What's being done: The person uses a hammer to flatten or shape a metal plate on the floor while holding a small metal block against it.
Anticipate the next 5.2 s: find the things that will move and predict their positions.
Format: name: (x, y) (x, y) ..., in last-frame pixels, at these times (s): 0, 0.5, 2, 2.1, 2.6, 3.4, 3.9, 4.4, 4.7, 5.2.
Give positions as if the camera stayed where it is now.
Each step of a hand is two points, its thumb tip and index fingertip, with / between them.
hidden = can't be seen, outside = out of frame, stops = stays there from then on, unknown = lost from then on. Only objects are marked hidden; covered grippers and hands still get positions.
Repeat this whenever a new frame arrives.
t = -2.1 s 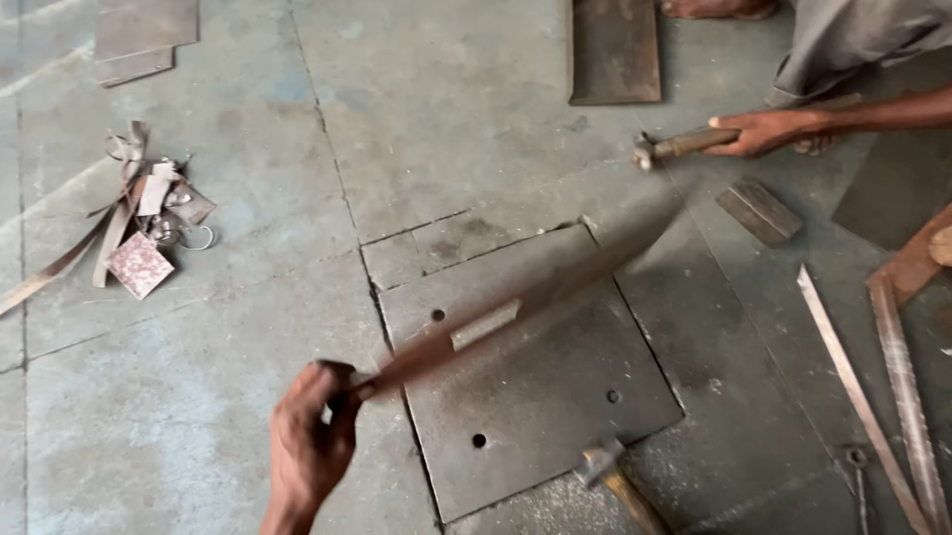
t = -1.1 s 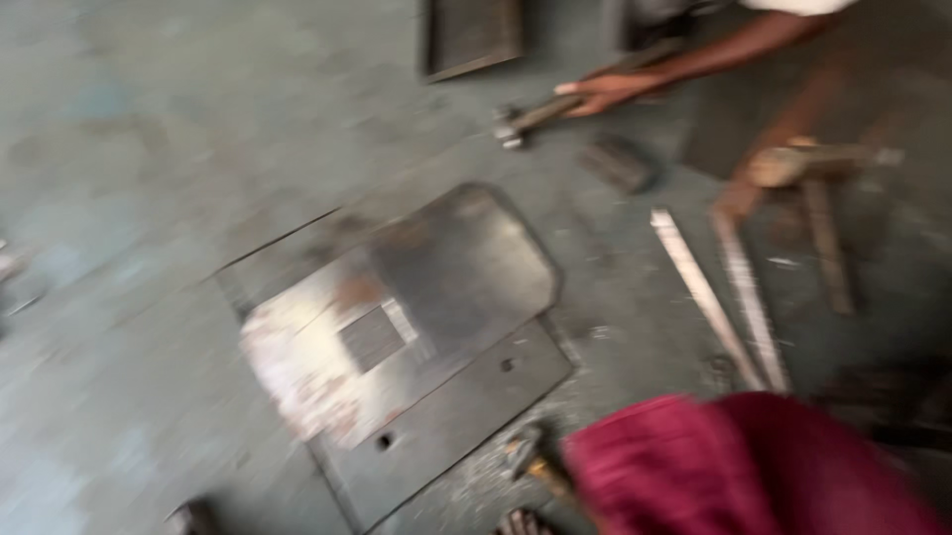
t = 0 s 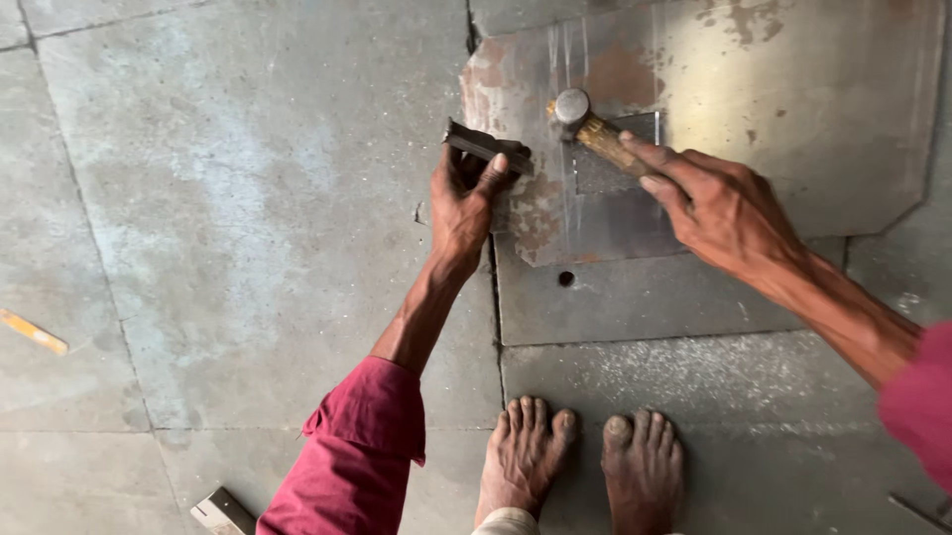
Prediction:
metal plate with square cutout: (699, 126) (699, 126) (699, 126) (699, 126) (699, 126) (692, 114) (695, 124) (705, 115) (712, 110) (711, 109)
wooden-handled sledge hammer: (610, 143) (624, 195) (720, 115) (677, 145) (721, 224) outside (664, 15) (712, 222) (721, 206) (727, 223)
short steel chisel: (488, 147) (487, 142) (485, 150) (489, 155) (469, 141) (450, 160) (456, 166) (465, 166) (480, 160) (480, 160)
left hand: (502, 158)/(489, 137) (501, 146)/(493, 133) (499, 162)/(489, 143) (503, 164)/(494, 147) (467, 134)/(469, 125) (483, 173)/(477, 174) (492, 177)/(480, 190) (497, 171)/(481, 184) (507, 170)/(488, 172) (508, 169)/(484, 178)
right hand: (652, 194)/(628, 143) (662, 219)/(635, 168) (728, 166)/(713, 109) (697, 173)/(678, 123) (723, 234)/(712, 186) (751, 172)/(699, 170) (677, 219)/(669, 180) (675, 219)/(665, 183) (692, 217)/(692, 171) (710, 225)/(695, 191)

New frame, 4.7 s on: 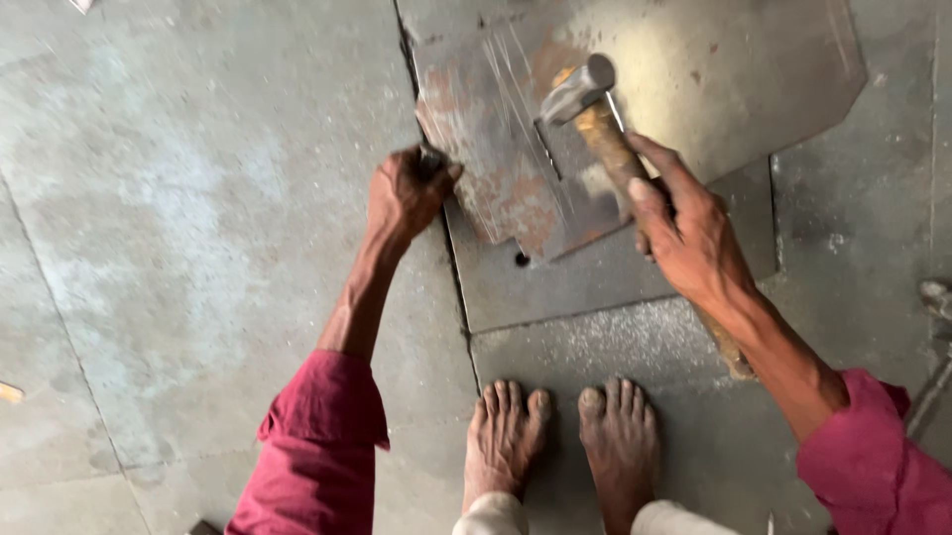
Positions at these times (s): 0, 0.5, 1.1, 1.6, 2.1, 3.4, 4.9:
metal plate with square cutout: (640, 97) (639, 96) (638, 111) (647, 109) (649, 110) (679, 168) (655, 177)
wooden-handled sledge hammer: (617, 160) (641, 195) (595, 193) (636, 221) (633, 236) (640, 274) outside
short steel chisel: (431, 162) (431, 162) (430, 159) (454, 147) (502, 135) (524, 99) (548, 107)
left hand: (458, 169)/(440, 174) (459, 169)/(437, 179) (454, 162)/(439, 169) (461, 144)/(457, 122) (508, 142)/(503, 123) (544, 112)/(528, 98) (558, 133)/(552, 100)
right hand: (631, 195)/(626, 154) (648, 201)/(633, 172) (631, 233)/(615, 185) (662, 272)/(654, 225) (645, 286)/(647, 241) (655, 307)/(635, 329) (644, 316)/(667, 277)

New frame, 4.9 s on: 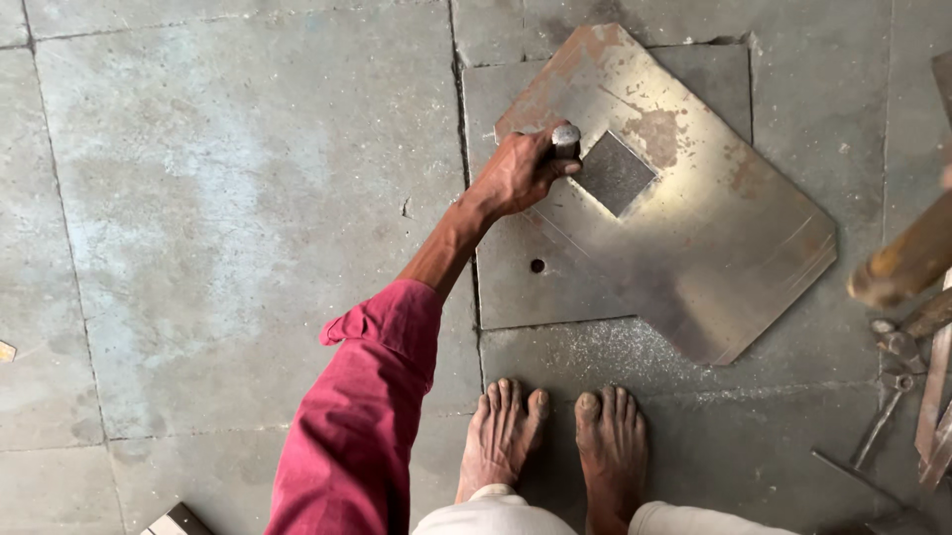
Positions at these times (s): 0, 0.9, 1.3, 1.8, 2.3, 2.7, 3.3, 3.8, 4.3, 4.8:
metal plate with square cutout: (669, 196) (669, 196) (669, 196) (669, 196) (669, 196) (645, 195) (618, 203) (617, 230) stops
wooden-handled sledge hammer: (907, 260) (894, 246) (714, 194) (867, 161) (690, 163) (745, 194) (674, 268) (731, 244) (772, 195) (716, 164)
short steel chisel: (565, 144) (573, 155) (556, 143) (582, 144) (537, 143) (505, 220) (561, 163) (572, 110) (584, 137) (577, 146)
left hand: (573, 167)/(568, 138) (576, 170)/(575, 147) (565, 161)/(559, 142) (583, 166)/(578, 152) (557, 152)/(548, 150) (524, 219)/(523, 218) (542, 167)/(543, 153) (578, 134)/(571, 123) (585, 154)/(584, 139) (581, 163)/(584, 146)
right hand: (636, 334)/(656, 301) (714, 238)/(740, 199) (708, 253)/(740, 210) (763, 192)/(770, 201) (720, 226)/(748, 196) (725, 254)/(756, 235) (683, 323)/(704, 294) (722, 309)/(741, 301) (723, 274)/(735, 259) (708, 237)/(730, 215)

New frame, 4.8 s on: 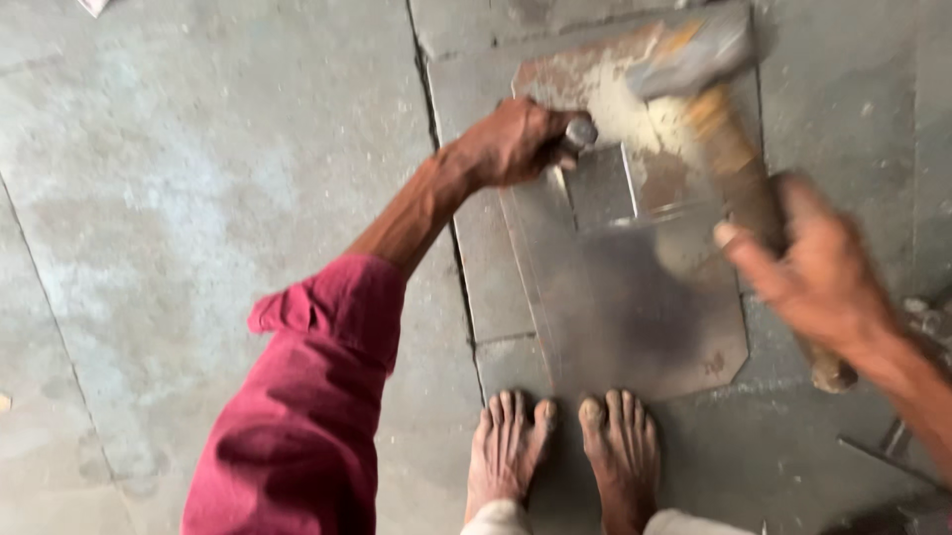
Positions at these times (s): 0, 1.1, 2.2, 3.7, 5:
metal plate with square cutout: (625, 223) (581, 237) (589, 235) stops
wooden-handled sledge hammer: (732, 160) (641, 319) (770, 281) (755, 246) (847, 305)
short steel chisel: (577, 140) (517, 107) (524, 163) (561, 149) (567, 156)
left hand: (583, 159)/(585, 140) (539, 108)/(530, 111) (539, 166)/(524, 164) (574, 173)/(565, 151) (572, 171)/(568, 147)
right hand: (722, 245)/(749, 216) (636, 362)/(660, 353) (737, 331)/(748, 311) (741, 314)/(766, 306) (748, 336)/(749, 322)

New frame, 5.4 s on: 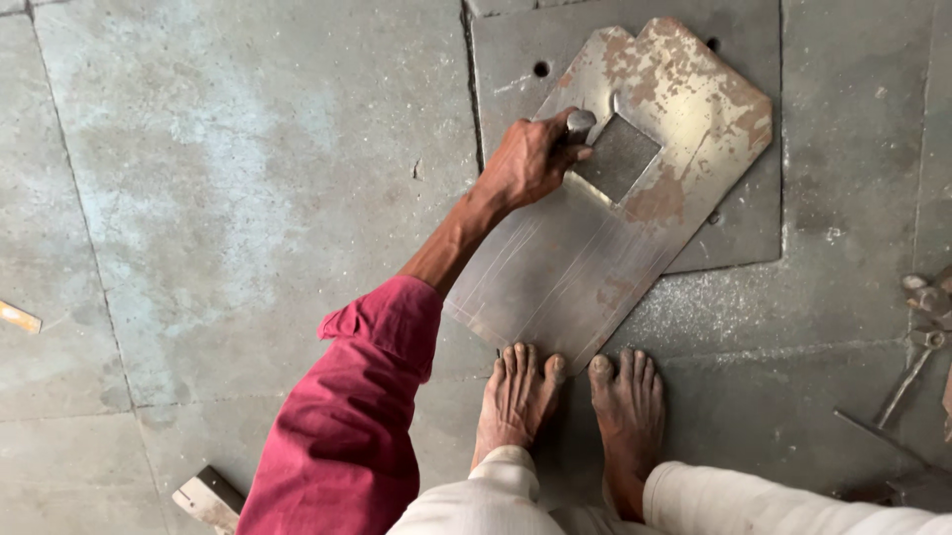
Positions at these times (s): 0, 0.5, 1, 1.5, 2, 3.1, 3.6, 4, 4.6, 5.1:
metal plate with square cutout: (602, 201) (602, 201) (602, 201) (602, 201) (591, 197) (569, 155) stops
wooden-handled sledge hammer: (823, 232) (802, 187) (782, 143) (676, 193) (685, 80) (861, 318) (772, 255) (865, 238) (908, 267) (762, 210)
short steel chisel: (577, 129) (587, 139) (582, 137) (581, 157) (583, 248) (548, 142) (552, 144) (565, 157) (575, 152) (570, 146)
left hand: (589, 149)/(586, 126) (593, 154)/(579, 139) (586, 154)/(583, 128) (574, 162)/(574, 142) (598, 249)/(592, 244) (563, 158)/(549, 148) (566, 158)/(555, 145) (575, 175)/(568, 163) (582, 175)/(574, 158) (576, 164)/(571, 144)
right hand: (608, 378)/(610, 351) (605, 370)/(609, 359) (718, 307)/(743, 266) (655, 326)/(665, 295) (713, 154)/(738, 119) (785, 311)/(798, 301) (745, 330)/(759, 316) (604, 372)/(609, 347) (597, 388)/(617, 332) (771, 302)/(797, 282)

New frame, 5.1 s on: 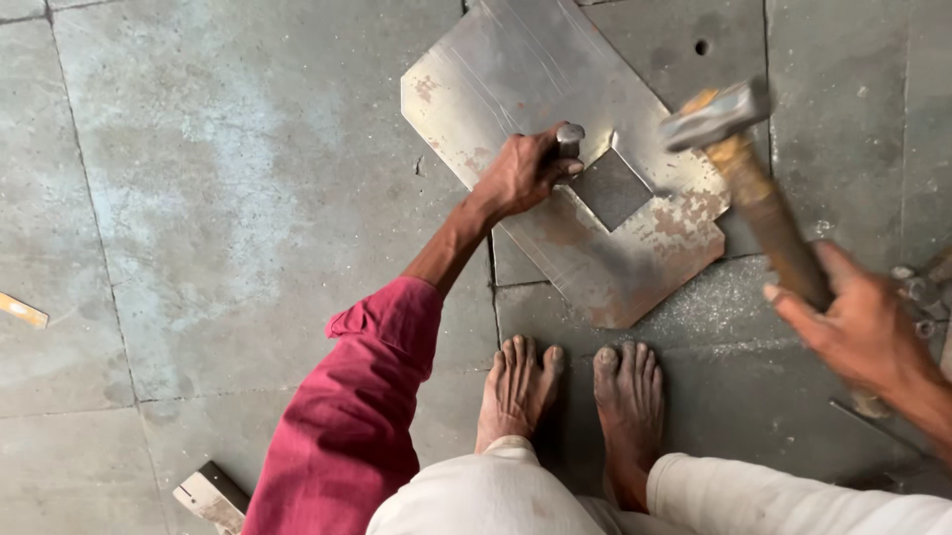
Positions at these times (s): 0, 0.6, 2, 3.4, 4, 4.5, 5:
metal plate with square cutout: (570, 156) (570, 156) (633, 126) (629, 116) stops
wooden-handled sledge hammer: (759, 205) (897, 230) (653, 189) (827, 157) (715, 126) (663, 173) (901, 258)
short steel chisel: (568, 146) (574, 148) (515, 84) (526, 125) (530, 141) (543, 146) (537, 121)
left hand: (575, 162)/(569, 143) (583, 173)/(578, 154) (534, 83)/(524, 79) (534, 144)/(532, 128) (539, 158)/(539, 130) (527, 142)/(537, 117) (544, 145)/(543, 123)
right hand: (769, 295)/(795, 275) (605, 373)/(611, 351) (659, 266)/(671, 248) (674, 333)/(680, 313) (680, 284)/(692, 260) (701, 252)/(719, 212) (611, 366)/(632, 321)

